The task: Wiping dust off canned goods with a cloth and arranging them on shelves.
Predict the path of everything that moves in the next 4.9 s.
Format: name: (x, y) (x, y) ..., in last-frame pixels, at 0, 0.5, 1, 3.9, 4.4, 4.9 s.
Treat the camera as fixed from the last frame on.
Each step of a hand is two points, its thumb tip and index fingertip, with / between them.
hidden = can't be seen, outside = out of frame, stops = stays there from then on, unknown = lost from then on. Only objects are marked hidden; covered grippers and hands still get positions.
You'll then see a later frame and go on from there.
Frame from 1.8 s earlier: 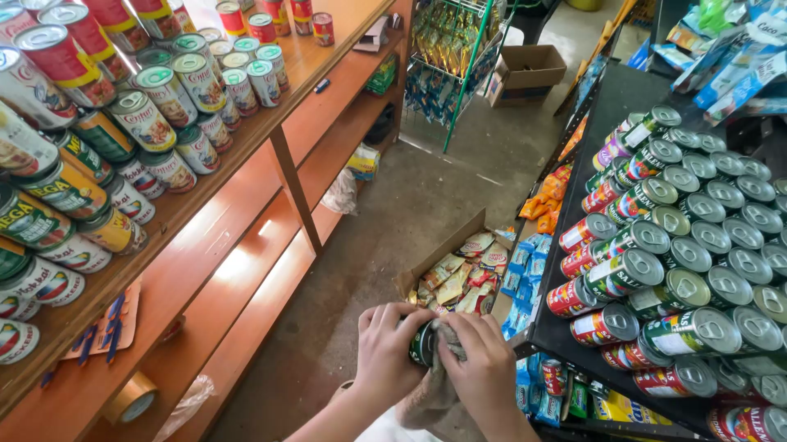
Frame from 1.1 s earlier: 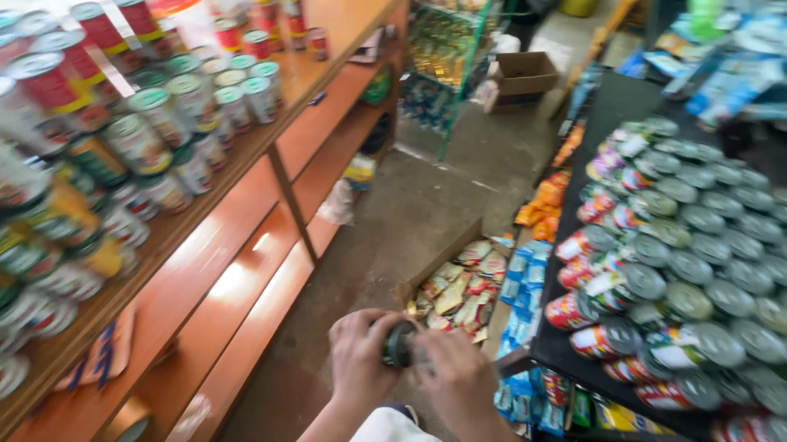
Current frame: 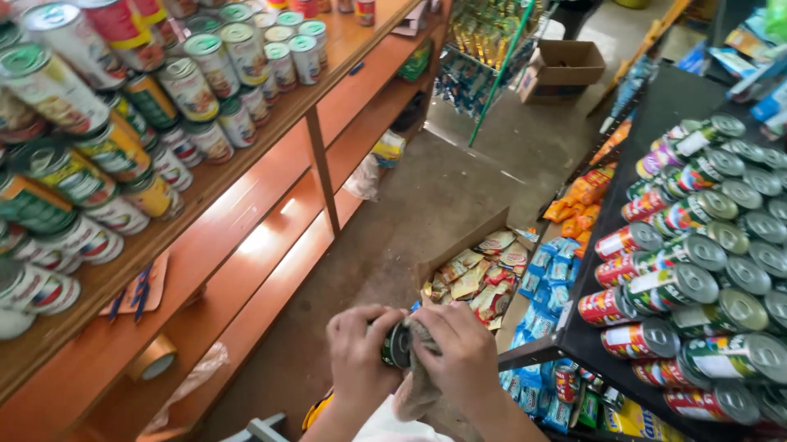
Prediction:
green-labelled tin can: (393, 345) (385, 332) (407, 356) (415, 251) (445, 289) (483, 320)
grey-beige wiping cloth: (419, 378) (438, 356) (426, 362) (437, 277) (462, 303) (510, 334)
left hand: (408, 346)/(404, 313) (390, 336)/(389, 304) (413, 372)/(415, 325) (422, 286)/(446, 248) (449, 311)/(482, 270) (480, 335)/(506, 297)
right hand: (415, 336)/(414, 313) (393, 371)/(387, 348) (420, 351)/(417, 332) (419, 343)/(460, 333) (466, 305)/(478, 278) (506, 336)/(512, 317)

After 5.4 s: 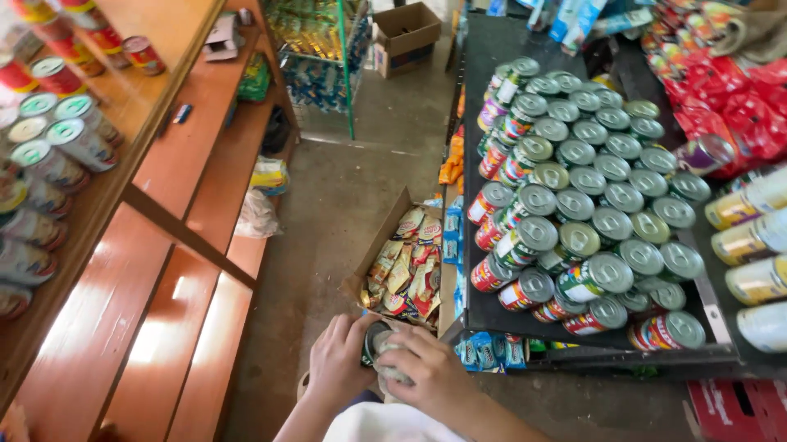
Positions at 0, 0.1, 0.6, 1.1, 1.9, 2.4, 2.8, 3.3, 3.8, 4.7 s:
green-labelled tin can: (373, 345) (366, 351) (284, 323) (233, 281) (354, 311) (482, 375) (494, 382) (434, 331) (347, 263) (323, 300)
grey-beige wiping cloth: (392, 363) (387, 379) (301, 337) (237, 287) (356, 330) (498, 411) (531, 392) (457, 363) (348, 297) (323, 313)
left hand: (374, 356)/(377, 315) (372, 358)/(370, 323) (292, 327)/(281, 292) (247, 288)/(240, 250) (356, 328)/(372, 290) (481, 391)/(495, 351) (492, 391)/(511, 350) (437, 342)/(445, 303) (349, 270)/(350, 234) (325, 307)/(341, 272)
right hand: (389, 376)/(383, 360) (380, 370)/(371, 349) (298, 334)/(282, 312) (237, 287)/(228, 260) (348, 336)/(357, 303) (491, 426)/(499, 384) (524, 416)/(530, 375) (456, 379)/(458, 340) (350, 312)/(348, 271) (332, 306)/(332, 278)

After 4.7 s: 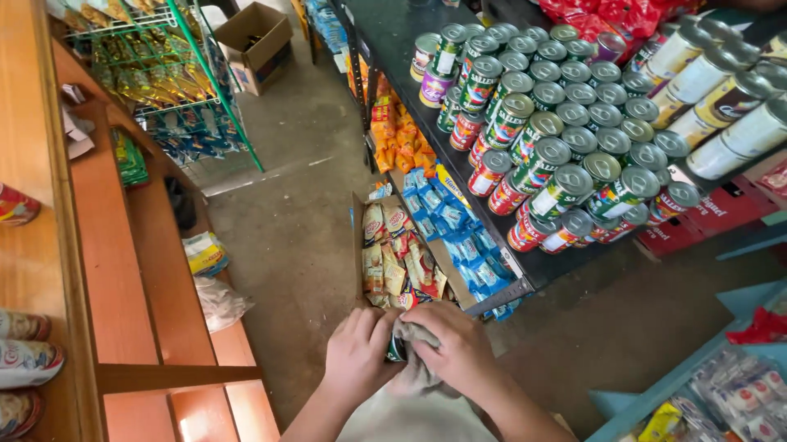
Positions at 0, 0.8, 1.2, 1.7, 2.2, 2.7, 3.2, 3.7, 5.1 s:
green-labelled tin can: (395, 344) (430, 327) (440, 341) (405, 307) (377, 304) (378, 329) (395, 325) (414, 309) (429, 323)
grey-beige wiping cloth: (416, 356) (465, 330) (452, 315) (412, 329) (394, 323) (399, 369) (411, 363) (421, 367) (440, 367)
left hand: (396, 349)/(398, 307) (445, 338)/(423, 296) (429, 304)/(436, 293) (399, 293)/(409, 290) (386, 301)/(384, 284) (384, 321)/(379, 299) (401, 323)/(398, 295) (406, 306)/(412, 296) (409, 297)/(434, 294)
right hand: (414, 344)/(403, 319) (476, 306)/(471, 285) (455, 322)/(444, 290) (412, 339)/(402, 311) (394, 330)/(402, 289) (408, 306)/(404, 283) (426, 320)/(419, 281) (439, 315)/(441, 279) (460, 296)/(438, 277)

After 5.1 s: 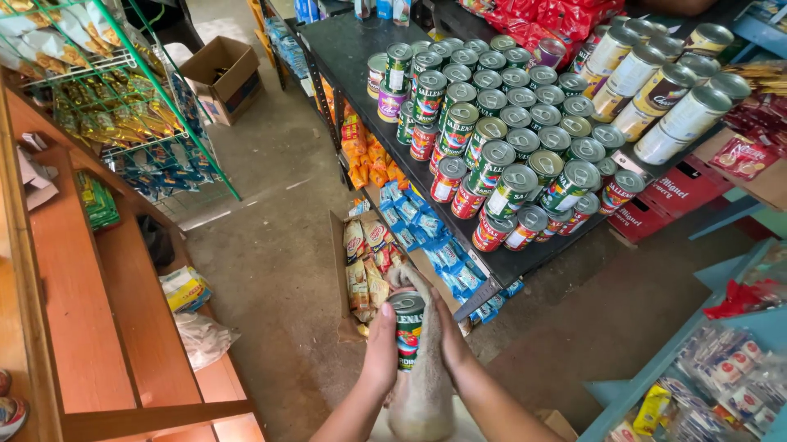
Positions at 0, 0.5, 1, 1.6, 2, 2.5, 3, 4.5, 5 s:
green-labelled tin can: (408, 329) (392, 317) (379, 313) (355, 301) (356, 295) (363, 292) (360, 297) (351, 308) (377, 309)
grey-beige wiping cloth: (423, 371) (404, 364) (389, 370) (369, 358) (392, 354) (384, 325) (390, 336) (383, 367) (389, 385)
left hand: (385, 305)/(411, 300) (404, 312)/(400, 297) (380, 311)/(392, 292) (338, 285)/(362, 276) (322, 271)/(352, 269) (329, 269)/(350, 271) (327, 271)/(344, 273) (331, 292)/(321, 274) (367, 297)/(347, 270)
right hand: (435, 299)/(414, 283) (415, 309)/(414, 275) (406, 313)/(389, 291) (366, 349)/(375, 316) (393, 320)/(397, 310) (381, 336)/(375, 316) (397, 318)/(388, 303) (382, 343)/(382, 329) (385, 361)/(385, 351)

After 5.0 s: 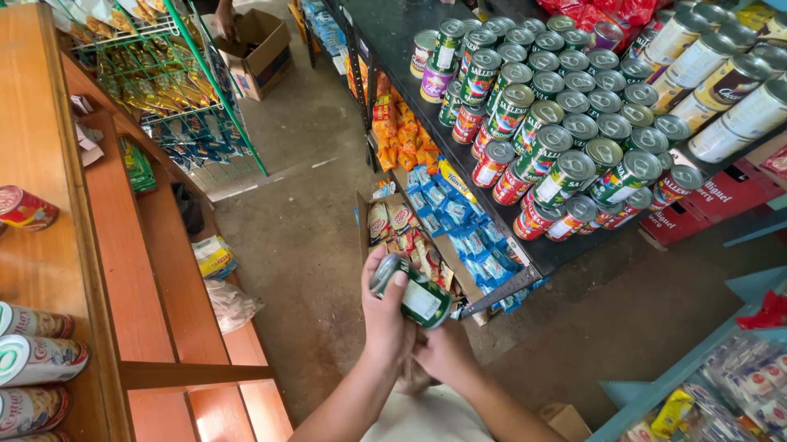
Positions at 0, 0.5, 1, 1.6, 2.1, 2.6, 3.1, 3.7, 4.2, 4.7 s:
green-labelled tin can: (412, 292) (397, 279) (396, 285) (408, 302) (410, 301) (409, 299) (402, 287) (448, 295) (423, 286) (432, 308)
grey-beige wiping cloth: (414, 367) (419, 339) (426, 337) (420, 328) (426, 338) (432, 343) (428, 338) (450, 323) (441, 347) (443, 357)
left hand: (403, 279)/(383, 250) (367, 256)/(383, 254) (381, 268)/(370, 243) (393, 285)/(408, 263) (408, 289)/(409, 265) (413, 285)/(399, 260) (379, 262)/(380, 249) (420, 281)/(445, 265) (434, 294)/(424, 269) (422, 300)/(443, 270)
right hand: (412, 344)/(412, 334) (421, 321)/(426, 309) (427, 312)/(432, 298) (422, 307)/(422, 281) (443, 288)/(430, 263) (440, 277)/(421, 252) (421, 299)/(428, 259) (477, 298)/(466, 273) (443, 315)/(454, 282) (453, 283)/(432, 279)

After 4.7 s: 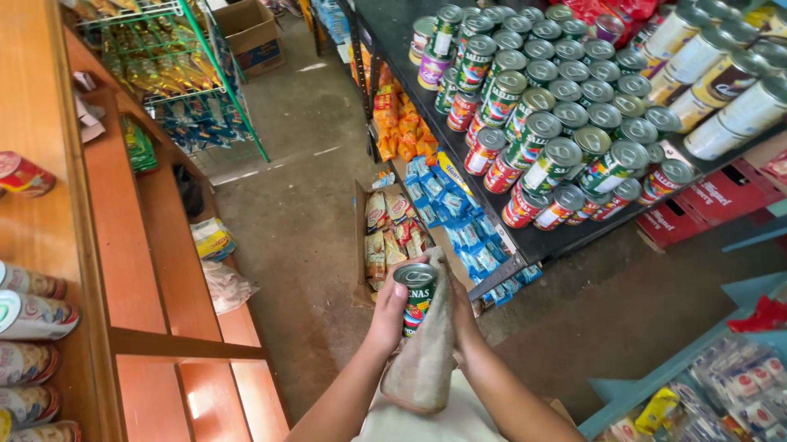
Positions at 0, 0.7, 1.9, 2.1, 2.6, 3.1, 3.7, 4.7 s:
green-labelled tin can: (416, 298) (399, 287) (343, 274) (344, 275) (342, 283) (355, 287) (355, 287) (420, 318)
grey-beige wiping cloth: (425, 347) (413, 351) (392, 343) (392, 344) (390, 350) (392, 355) (391, 359) (471, 367)
left hand: (406, 289)/(429, 261) (426, 306)/(393, 264) (347, 268)/(331, 253) (347, 271)/(332, 254) (342, 282)/(326, 260) (361, 292)/(337, 261) (361, 299)/(337, 260) (428, 328)/(394, 293)
right hand: (439, 274)/(419, 270) (420, 269)/(410, 273) (384, 298)/(375, 305) (386, 302)/(378, 303) (393, 307)/(379, 297) (403, 316)/(381, 307) (411, 322)/(390, 312) (491, 336)/(459, 317)

